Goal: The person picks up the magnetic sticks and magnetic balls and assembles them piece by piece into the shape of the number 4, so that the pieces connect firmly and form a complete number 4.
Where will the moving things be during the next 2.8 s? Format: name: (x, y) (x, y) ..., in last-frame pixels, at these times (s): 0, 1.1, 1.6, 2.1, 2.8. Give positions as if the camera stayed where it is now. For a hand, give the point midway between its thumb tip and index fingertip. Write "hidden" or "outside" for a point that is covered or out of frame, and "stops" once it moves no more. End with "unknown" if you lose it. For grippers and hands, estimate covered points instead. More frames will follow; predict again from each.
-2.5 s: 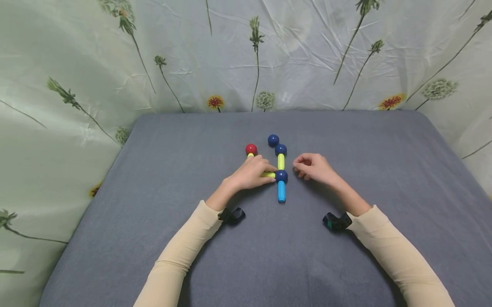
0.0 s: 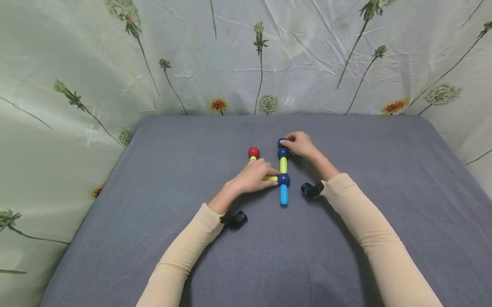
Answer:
dark blue magnetic ball: (283, 143) (302, 169) (304, 185) (299, 203) (286, 211)
right hand: (282, 140) (303, 167) (304, 185) (299, 204) (287, 214)

